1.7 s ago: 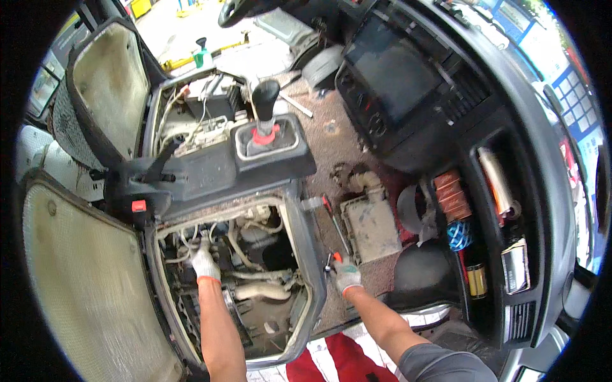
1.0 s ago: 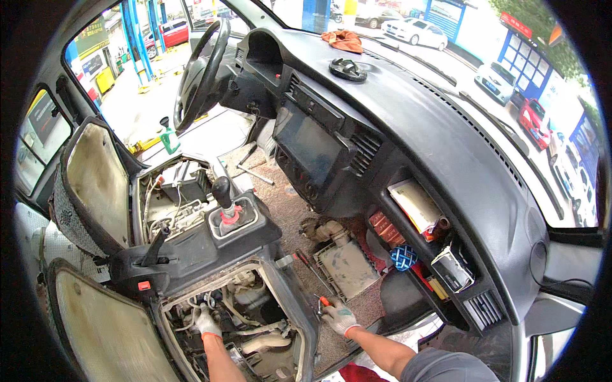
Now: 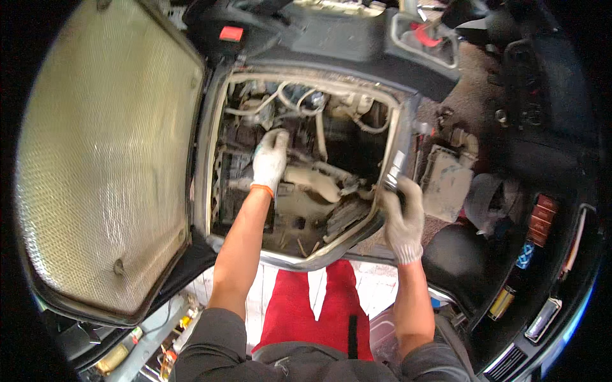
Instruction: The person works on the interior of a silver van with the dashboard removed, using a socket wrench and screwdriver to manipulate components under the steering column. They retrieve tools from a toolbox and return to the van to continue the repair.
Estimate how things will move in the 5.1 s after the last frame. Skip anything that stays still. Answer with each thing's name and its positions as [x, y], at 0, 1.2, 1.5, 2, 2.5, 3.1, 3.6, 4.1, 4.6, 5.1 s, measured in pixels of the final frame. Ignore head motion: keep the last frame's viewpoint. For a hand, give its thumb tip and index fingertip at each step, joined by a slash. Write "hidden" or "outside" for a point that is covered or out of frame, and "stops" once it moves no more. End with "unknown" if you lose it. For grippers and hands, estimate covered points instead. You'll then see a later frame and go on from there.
chrome ratchet socket wrench: [393, 180] [267, 134] [260, 130] [258, 128] [263, 130] [254, 126] [254, 126] [252, 126] [242, 125] [240, 117]
left hand: [280, 133]/[279, 131] [260, 126]/[257, 129] [258, 128]/[249, 129] [258, 128]/[252, 130] [254, 124]/[261, 131] [244, 123]/[251, 121] [245, 122]/[253, 122] [237, 120]/[241, 122] [233, 121]/[238, 122] [233, 117]/[234, 122]
right hand: [386, 192]/[390, 181] [275, 139]/[280, 133] [271, 139]/[277, 136] [266, 140]/[265, 139] [273, 127]/[285, 119] [293, 122]/[293, 119] [294, 119]/[296, 114] [291, 122]/[297, 116] [285, 128]/[291, 123] [285, 130]/[289, 127]

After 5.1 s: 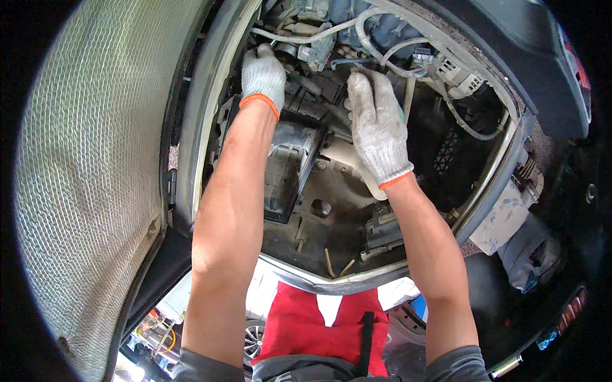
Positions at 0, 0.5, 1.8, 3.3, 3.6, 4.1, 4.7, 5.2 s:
chrome ratchet socket wrench: [273, 46] [279, 45] [313, 80] hidden hidden [308, 70] [301, 70] [316, 81]
left hand: [262, 44]/[262, 52] [284, 70]/[280, 68] [299, 87]/[284, 72] [339, 86]/[338, 83] [332, 86]/[317, 70] [326, 74]/[315, 65] [304, 67]/[293, 65] [296, 65]/[296, 64]
right hand: [353, 82]/[356, 78] [352, 80]/[354, 77] [335, 94]/[350, 73] [345, 104]/[340, 93] [343, 111]/[341, 98] [339, 107]/[336, 94] [323, 84]/[331, 82] [332, 97]/[324, 87]

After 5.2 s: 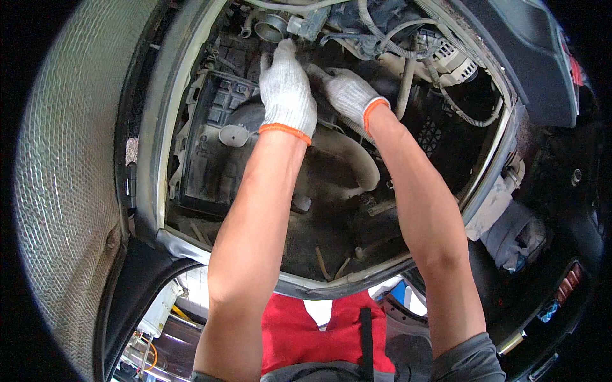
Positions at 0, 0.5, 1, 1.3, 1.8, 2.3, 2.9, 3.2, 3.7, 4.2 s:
left hand: [284, 38]/[279, 41] [277, 34]/[292, 38] [264, 35]/[288, 40] [281, 34]/[298, 36] [310, 76]/[302, 67] [292, 70]/[283, 63] [286, 87]/[278, 79] [292, 85]/[282, 77] [286, 84]/[281, 78] [276, 81]/[270, 76]
right hand: [316, 78]/[307, 69] [315, 52]/[326, 50] [311, 46]/[318, 46] [327, 71]/[322, 67] [343, 88]/[342, 76] [456, 126]/[461, 114] [455, 124]/[461, 116] [457, 126]/[461, 119] [455, 126]/[459, 121] [439, 125]/[444, 120]

